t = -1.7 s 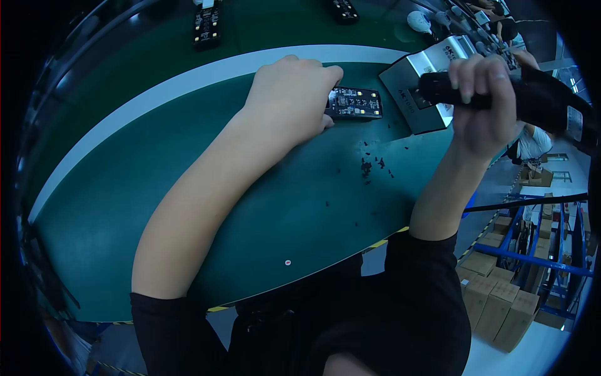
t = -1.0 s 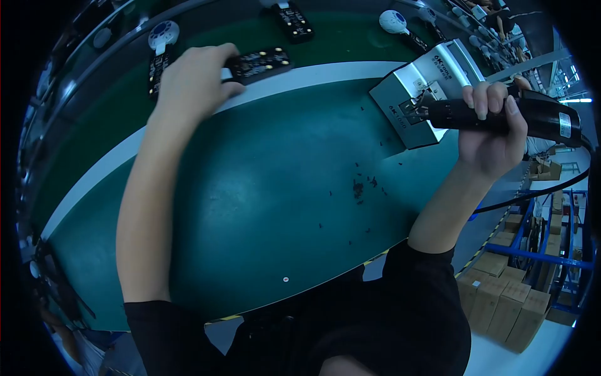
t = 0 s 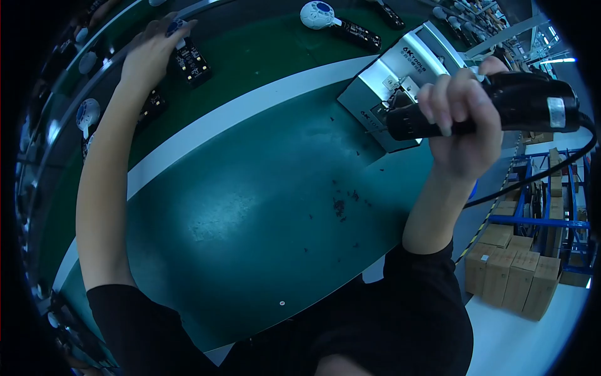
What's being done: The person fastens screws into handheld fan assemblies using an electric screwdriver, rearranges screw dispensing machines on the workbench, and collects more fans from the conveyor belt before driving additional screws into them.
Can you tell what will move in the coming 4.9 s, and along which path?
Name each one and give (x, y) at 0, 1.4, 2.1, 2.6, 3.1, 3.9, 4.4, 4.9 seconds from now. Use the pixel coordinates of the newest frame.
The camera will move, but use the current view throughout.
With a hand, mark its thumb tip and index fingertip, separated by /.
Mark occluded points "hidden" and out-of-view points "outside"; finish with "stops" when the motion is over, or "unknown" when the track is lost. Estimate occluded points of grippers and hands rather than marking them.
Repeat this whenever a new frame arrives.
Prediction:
black electric screwdriver: (488, 107) (355, 75) (335, 70) (489, 81) (471, 83) (481, 79) (430, 74) (410, 60)
handheld fan with white head and open black handle: (186, 52) (275, 181) (283, 169) (289, 153) (289, 150) (288, 144) (288, 143) (302, 126)
left hand: (159, 50)/(185, 23) (274, 186)/(259, 157) (280, 175)/(266, 146) (279, 163)/(268, 135) unknown
right hand: (485, 99)/(489, 63) (269, 97)/(284, 44) (274, 84)/(289, 40) (454, 54)/(474, 41) (439, 64)/(450, 43) (444, 54)/(465, 38) (389, 63)/(407, 33) (375, 52)/(387, 33)

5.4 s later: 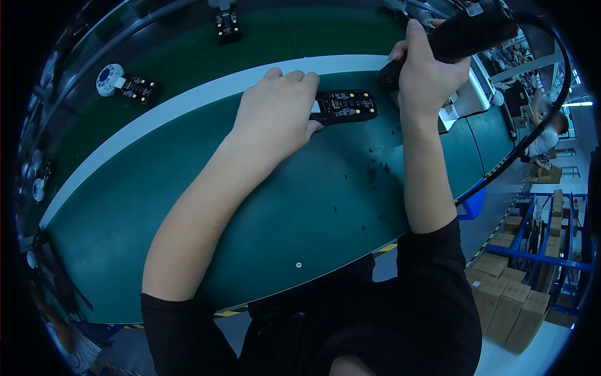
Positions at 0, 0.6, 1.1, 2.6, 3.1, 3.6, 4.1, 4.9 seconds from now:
black electric screwdriver: (449, 42) (470, 66) (435, 60) (442, 70) (403, 70) (354, 79) (339, 88) (480, 116)
handheld fan with white head and open black handle: (321, 107) (294, 95) (296, 88) (289, 89) (288, 92) (281, 109) (265, 124) (107, 130)
left hand: (309, 123)/(304, 93) (289, 115)/(285, 88) (290, 108)/(287, 83) (294, 101)/(290, 80) (294, 102)/(289, 82) (291, 112)/(285, 91) (282, 126)/(275, 101) (129, 123)/(118, 104)
right hand: (411, 26)/(428, 23) (445, 45)/(462, 36) (403, 50)/(419, 28) (422, 44)/(450, 36) (390, 52)/(405, 32) (323, 67)/(337, 32) (297, 79)/(314, 43) (365, 73)/(377, 54)

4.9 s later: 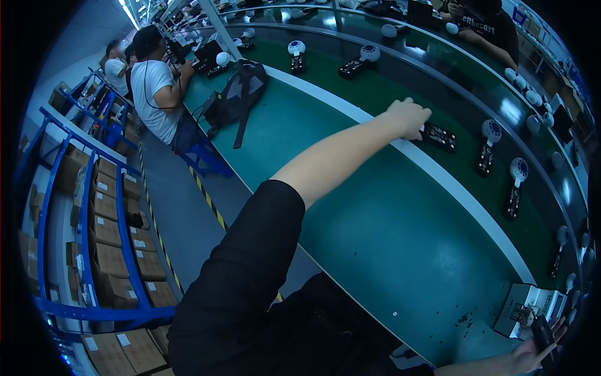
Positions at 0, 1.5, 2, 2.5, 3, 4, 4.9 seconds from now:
handheld fan with white head and open black handle: (424, 132) (440, 122) stops
handheld fan with white head and open black handle: (488, 147) (399, 205) (408, 215) (415, 225) stops
handheld fan with white head and open black handle: (516, 187) (516, 187) (512, 179) (514, 208) (505, 311) (500, 319) (500, 319)
left hand: (421, 140)/(425, 120) (392, 233)/(393, 197) (509, 166)/(528, 165) (504, 204)/(519, 192) (498, 317)/(513, 304) (494, 322)/(508, 312) (494, 322)/(508, 311)
right hand: (532, 277)/(543, 272) (548, 316)/(556, 298) unknown

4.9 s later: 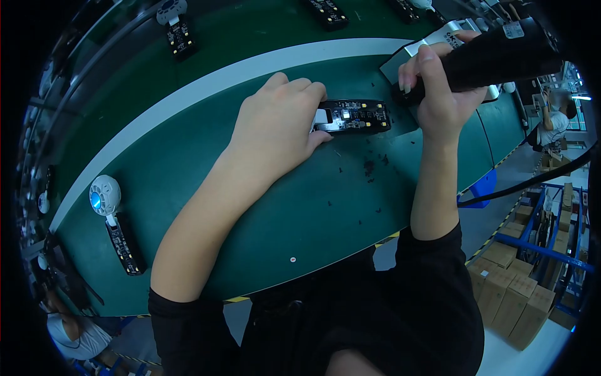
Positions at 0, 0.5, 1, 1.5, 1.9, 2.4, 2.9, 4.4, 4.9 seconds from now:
black electric screwdriver: (479, 62) (520, 94) (522, 88) (481, 76) (470, 65) (528, 101) (501, 96) (523, 94) (444, 95)
handheld fan with white head and open black handle: (332, 117) (328, 112) (314, 95) (311, 94) (307, 96) (310, 96) (324, 110) stops
left hand: (318, 134)/(317, 102) (312, 130)/(312, 98) (300, 114)/(295, 81) (298, 113)/(295, 81) (298, 114)/(296, 83) (302, 114)/(295, 83) (313, 126)/(309, 96) (310, 122)/(308, 91) (312, 118)/(306, 91)
right hand: (424, 53)/(448, 30) (484, 54)/(512, 48) (485, 57)/(507, 40) (419, 54)/(456, 25) (407, 49)/(437, 24) (492, 61)/(531, 52) (467, 64)/(505, 36) (490, 58)/(524, 49) (393, 67)/(449, 6)

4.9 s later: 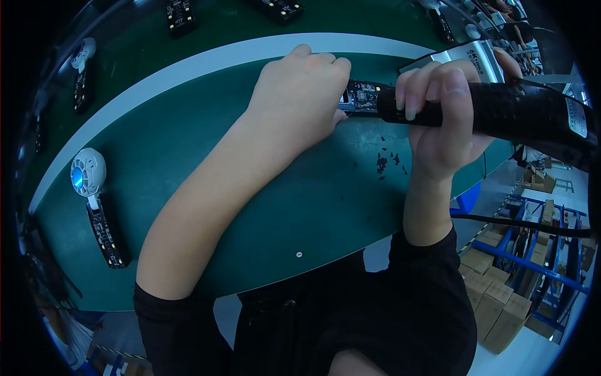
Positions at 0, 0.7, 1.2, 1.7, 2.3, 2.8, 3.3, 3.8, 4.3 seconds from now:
black electric screwdriver: (488, 111) (471, 100) (477, 96) (508, 124) (497, 117) (488, 106) (499, 112) (531, 134) (536, 114)
handheld fan with white head and open black handle: (347, 98) (353, 98) (316, 94) hidden (41, 116) (77, 87) (103, 75) stops
handheld fan with white head and open black handle: (178, 12) (178, 12) (178, 12) (178, 12) (178, 12) (178, 12) outside (461, 54) (453, 97)
left hand: (332, 108)/(333, 80) (330, 109)/(330, 80) (290, 106)/(285, 71) (74, 89)/(59, 101) (69, 112)/(62, 100) (86, 100)/(85, 83) (99, 42)/(92, 53) (387, 45)/(364, 44) (433, 103)/(408, 99)
right hand: (455, 77)/(502, 40) (427, 70)/(474, 37) (454, 71)/(484, 42) (532, 128)/(525, 101) (515, 111)/(518, 92) (500, 105)/(506, 88) (507, 106)/(513, 94) (545, 149)/(539, 117) (541, 114)/(539, 102)

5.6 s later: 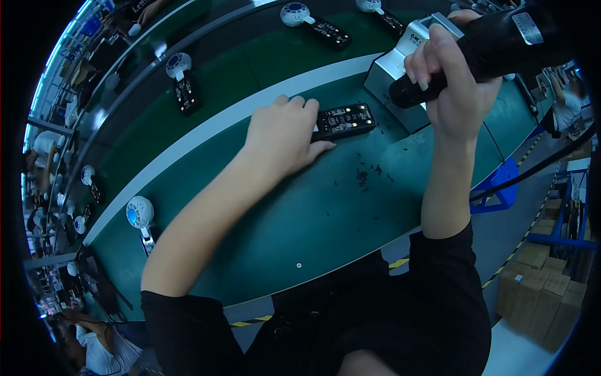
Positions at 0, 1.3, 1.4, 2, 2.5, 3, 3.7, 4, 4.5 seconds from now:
black electric screwdriver: (474, 55) (406, 35) (406, 34) (483, 41) (481, 63) (492, 44) (474, 55) (472, 53) (457, 45)
handheld fan with white head and open black handle: (321, 125) (365, 117) (366, 117) (362, 116) (360, 119) (360, 119) (377, 112) stops
handheld fan with white head and open black handle: (314, 24) (314, 24) (314, 24) (314, 24) (314, 24) (212, 75) (233, 155) stops
left hand: (323, 147)/(304, 115) (357, 129)/(345, 108) (357, 128)/(345, 107) (361, 126)/(350, 103) (327, 72)/(290, 61) (218, 99)/(192, 62) (382, 121)/(373, 91) (381, 123)/(373, 98) (381, 122)/(373, 97)
right hand: (440, 44)/(445, 17) (367, 47)/(372, 26) (367, 45)/(372, 25) (457, 35)/(460, 12) (478, 51)/(481, 26) (474, 40)/(477, 21) (451, 54)/(452, 34) (448, 53)/(449, 34) (436, 49)/(435, 28)

